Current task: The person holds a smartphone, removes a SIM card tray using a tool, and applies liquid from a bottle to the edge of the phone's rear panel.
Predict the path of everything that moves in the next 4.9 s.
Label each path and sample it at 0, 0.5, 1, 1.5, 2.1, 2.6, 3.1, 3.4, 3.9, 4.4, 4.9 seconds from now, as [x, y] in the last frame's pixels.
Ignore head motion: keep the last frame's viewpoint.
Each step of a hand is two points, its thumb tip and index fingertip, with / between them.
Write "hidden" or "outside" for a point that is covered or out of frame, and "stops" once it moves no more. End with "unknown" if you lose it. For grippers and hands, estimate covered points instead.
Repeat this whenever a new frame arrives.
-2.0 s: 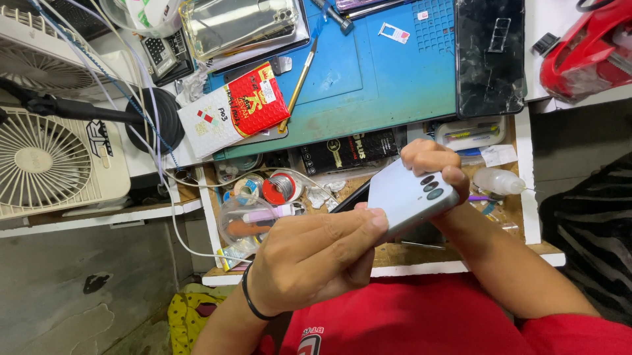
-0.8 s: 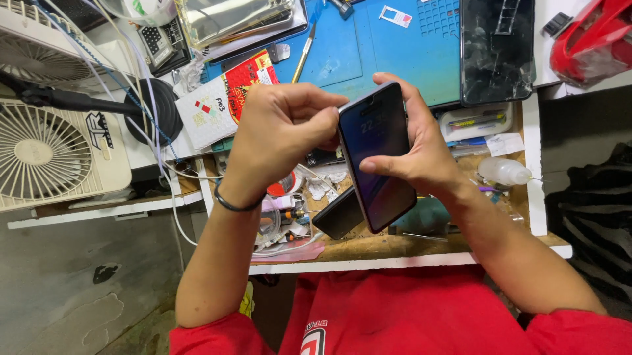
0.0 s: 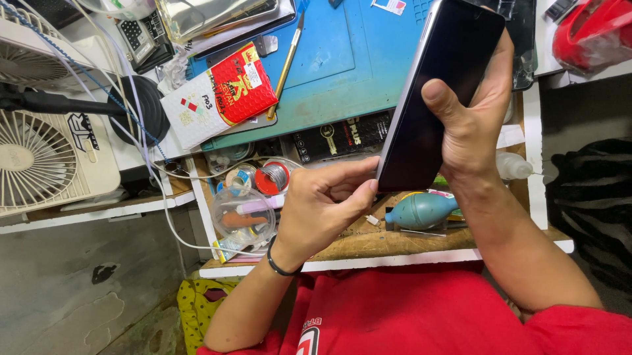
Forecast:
light blue smartphone: [439, 97] [442, 100] [437, 101] [428, 107] [421, 109] [420, 109] [410, 102] [415, 100] [443, 88] [428, 92] [458, 114]
left hand: [375, 185]/[380, 161] [375, 172]/[380, 173] [374, 172]/[381, 154] [365, 181]/[374, 164] [368, 196]/[384, 176] [372, 202]/[386, 179] [366, 195]/[381, 169] [371, 194]/[381, 168] [380, 203]/[393, 160] [377, 158]/[371, 133] [336, 203]/[330, 171]
right hand: [430, 86]/[480, 13] [422, 96]/[492, 9] [413, 100]/[485, 16] [399, 118]/[482, 21] [402, 116]/[458, 30] [403, 112]/[455, 28] [430, 80]/[416, 44] [434, 78]/[416, 40] [474, 69]/[456, 17] [431, 119]/[421, 56] [509, 128]/[461, 80]

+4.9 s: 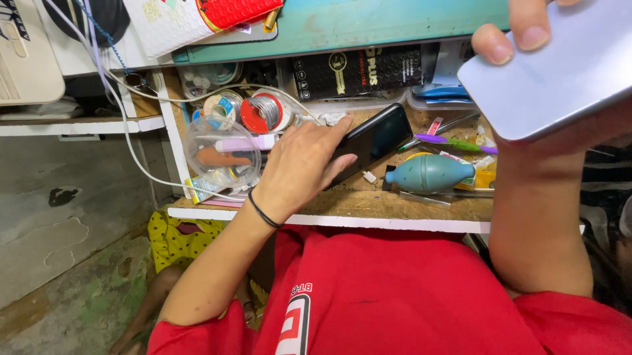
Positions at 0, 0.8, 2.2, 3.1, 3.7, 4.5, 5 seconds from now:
light blue smartphone: [563, 64] [597, 66] [567, 76] [574, 70] [568, 73] [569, 65] [570, 46]
black smartphone: [365, 144] [365, 144] [365, 144] [182, 55] [161, 36] [163, 15] outside
left hand: [350, 158]/[351, 119] [341, 141]/[350, 118] [202, 60]/[208, 47] [141, 64]/[161, 55] outside/[109, 32] unknown
right hand: outside/[587, 13] outside outside outside/[580, 5] outside/[563, 3] outside/[549, 9] outside

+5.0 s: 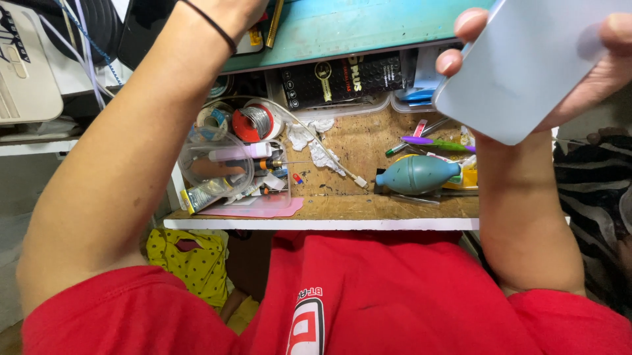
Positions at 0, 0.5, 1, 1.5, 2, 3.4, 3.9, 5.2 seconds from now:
light blue smartphone: [528, 59] [511, 59] [535, 33] [546, 26] [503, 39] [553, 14] [531, 14] [557, 32]
black-handled pry tool: hidden hidden outside [262, 20] [303, 40] [336, 113] [307, 151] [364, 162]
right hand: [613, 28]/outside [539, 81]/outside [541, 66]/outside [518, 77]/outside [501, 103]/[405, 3] [524, 80]/outside [501, 77]/outside [473, 114]/outside

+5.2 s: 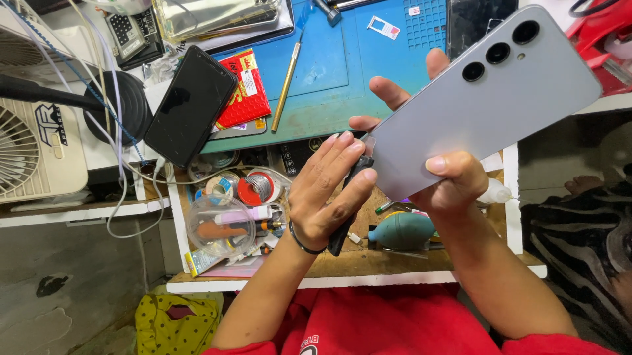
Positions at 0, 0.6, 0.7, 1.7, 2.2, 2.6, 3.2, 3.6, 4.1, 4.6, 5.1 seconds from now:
light blue smartphone: [479, 104] [468, 100] [470, 101] [459, 105] [473, 107] [481, 109] [479, 109] [470, 106] stops
black-handled pry tool: [350, 202] [320, 184] [326, 195] [317, 189] [319, 217] [333, 218] [320, 204] [312, 189] [308, 177] [306, 173] [318, 193]
left hand: [364, 180]/[370, 172] [343, 169]/[350, 155] [350, 172]/[356, 157] [342, 172]/[349, 158] [342, 196]/[347, 179] [355, 192]/[361, 181] [344, 180]/[353, 171] [336, 177]/[344, 162] [332, 163]/[341, 152] [332, 160]/[340, 151] [344, 175]/[350, 163]
right hand: [430, 161]/[431, 60] [439, 150]/[422, 58] [438, 150]/[421, 57] [440, 148]/[410, 59] [441, 151]/[429, 52] [442, 157]/[432, 53] [442, 160]/[439, 57] [443, 153]/[426, 56] [444, 152]/[421, 57] [443, 152]/[418, 60] [441, 154]/[419, 62]

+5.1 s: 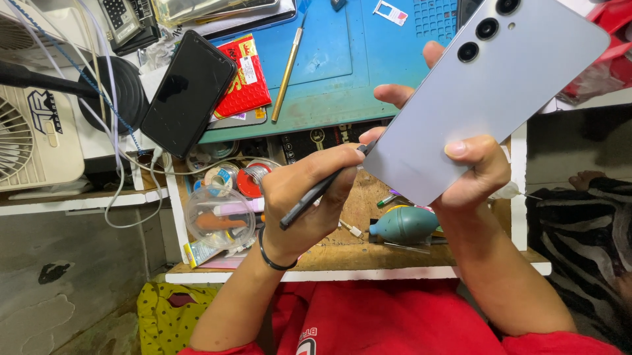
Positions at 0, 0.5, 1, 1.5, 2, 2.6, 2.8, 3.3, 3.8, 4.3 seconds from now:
black-handled pry tool: [321, 188] [306, 164] [308, 167] [307, 180] [306, 166] stops
left hand: [349, 170]/[356, 157] [332, 152]/[343, 146] [334, 155]/[343, 148] [333, 167]/[342, 158] [331, 154]/[342, 147] stops
right hand: [452, 150]/[431, 50] [447, 149]/[421, 55] [448, 148]/[426, 55] [442, 157]/[424, 61] [446, 154]/[424, 61] stops

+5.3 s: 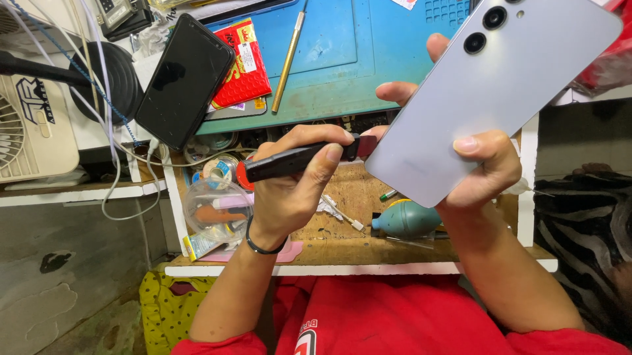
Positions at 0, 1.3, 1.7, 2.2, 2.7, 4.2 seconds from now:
light blue smartphone: [491, 97] [492, 96] [493, 94] [499, 86] [496, 92] [514, 230]
black-handled pry tool: [307, 159] [307, 147] [311, 140] [323, 124] [316, 133] [398, 261]
left hand: [333, 144]/[346, 141] [334, 150]/[337, 107] [333, 162]/[322, 79] [69, 33]/outside outside [369, 283]/[337, 287]
right hand: [461, 145]/[437, 43] [462, 146]/[442, 38] [470, 142]/[450, 33] [483, 141]/[468, 25] [475, 144]/[460, 30] [522, 258]/[512, 176]

